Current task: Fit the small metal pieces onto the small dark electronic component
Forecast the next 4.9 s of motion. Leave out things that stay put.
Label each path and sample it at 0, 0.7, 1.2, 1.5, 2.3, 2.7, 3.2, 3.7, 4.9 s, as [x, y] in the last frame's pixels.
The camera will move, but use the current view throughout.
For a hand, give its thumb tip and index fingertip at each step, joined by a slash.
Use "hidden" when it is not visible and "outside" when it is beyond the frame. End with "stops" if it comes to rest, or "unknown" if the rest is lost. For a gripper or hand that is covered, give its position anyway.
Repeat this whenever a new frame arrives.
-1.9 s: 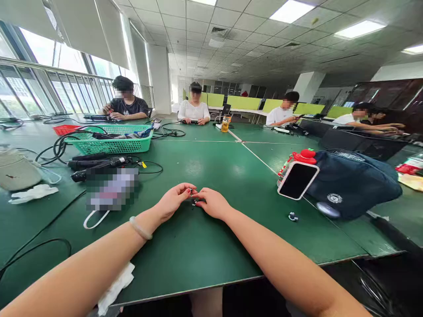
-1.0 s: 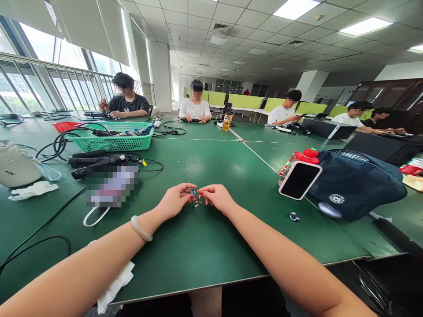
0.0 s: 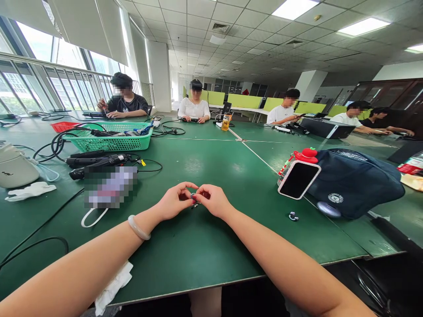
left hand: [196, 201]/[198, 190] [191, 196]/[192, 192] [195, 205]/[191, 198] [197, 206]/[192, 198] [190, 199]/[186, 193] stops
right hand: [194, 196]/[197, 199] [197, 205]/[197, 207] [196, 198]/[196, 200] [196, 198]/[193, 201] [195, 204]/[193, 205] [196, 201]/[195, 204] [199, 193]/[193, 195] [196, 195]/[193, 195] [202, 200]/[200, 203]

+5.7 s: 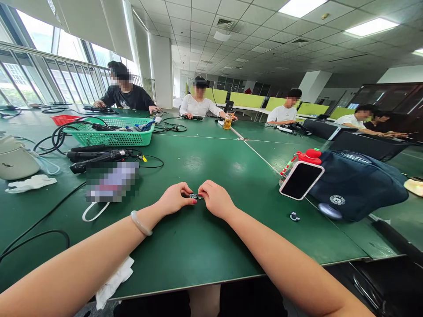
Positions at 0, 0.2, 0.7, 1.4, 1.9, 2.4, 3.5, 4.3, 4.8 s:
left hand: [196, 202]/[189, 195] [197, 204]/[190, 196] [196, 200]/[190, 194] [196, 199]/[191, 193] [197, 202]/[190, 195] [197, 202]/[190, 195] [196, 191]/[196, 189] [148, 181]/[152, 180] [154, 178]/[153, 178]
right hand: [203, 193]/[200, 197] [199, 194]/[196, 198] [204, 197]/[202, 197] [205, 198]/[204, 200] [200, 193]/[199, 196] [198, 194]/[197, 197] [192, 197]/[197, 196] [203, 190]/[205, 193] [205, 190]/[205, 193]

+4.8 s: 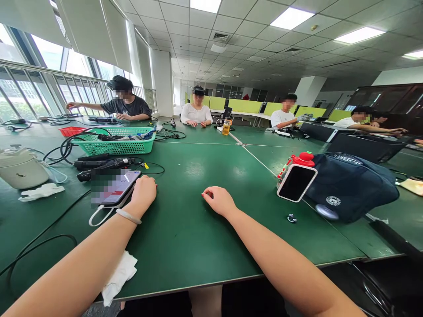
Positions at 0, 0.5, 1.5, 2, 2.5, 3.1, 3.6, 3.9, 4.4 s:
left hand: [156, 184]/[155, 184] [184, 193]/[185, 195] [191, 192]/[195, 189] [191, 198]/[195, 189] [196, 202]/[198, 190] [198, 201]/[200, 191] [195, 200]/[200, 192] [196, 202]/[200, 192] [193, 198]/[193, 193]
right hand: [204, 194]/[204, 197] [199, 203]/[199, 199] [200, 202]/[199, 202] [200, 200]/[200, 201] [200, 198]/[197, 196] [199, 199]/[198, 198] [199, 196]/[200, 196] [199, 198]/[200, 195] [204, 195]/[203, 193]

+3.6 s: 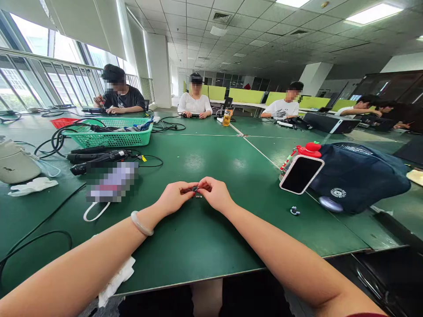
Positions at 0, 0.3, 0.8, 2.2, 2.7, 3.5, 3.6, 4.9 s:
left hand: [195, 193]/[199, 185] [196, 195]/[200, 185] [193, 192]/[192, 186] [195, 199]/[192, 193] stops

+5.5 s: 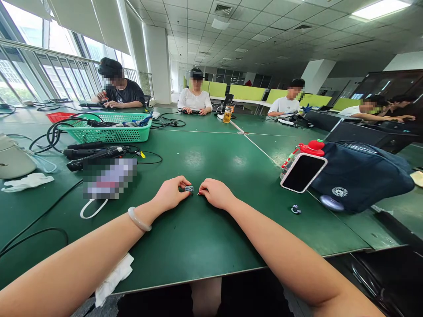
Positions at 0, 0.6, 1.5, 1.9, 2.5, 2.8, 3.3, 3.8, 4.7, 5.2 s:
right hand: [200, 191]/[200, 194] [204, 188]/[204, 191] [203, 190]/[201, 190] [202, 187]/[200, 191] [197, 190]/[196, 192] [195, 193]/[195, 191] [195, 188]/[193, 188] [196, 186]/[192, 184] [206, 190]/[206, 193] [201, 193]/[203, 195]

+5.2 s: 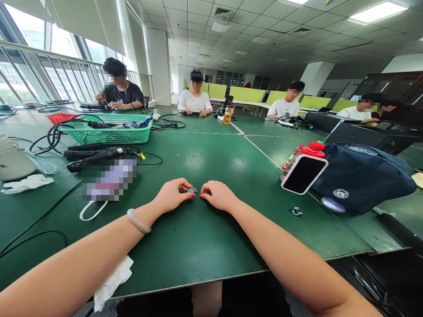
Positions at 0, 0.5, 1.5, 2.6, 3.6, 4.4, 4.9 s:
left hand: [195, 195]/[191, 190] [195, 197]/[192, 191] [197, 199]/[192, 194] [168, 182]/[174, 178] [153, 176]/[154, 176] [200, 194]/[200, 198] [198, 187]/[199, 191]
right hand: [202, 195]/[204, 196] [211, 190]/[210, 193] [198, 190]/[196, 193] [198, 189]/[203, 193] [204, 187]/[204, 192] [199, 199]/[199, 195] [189, 200]/[195, 192]

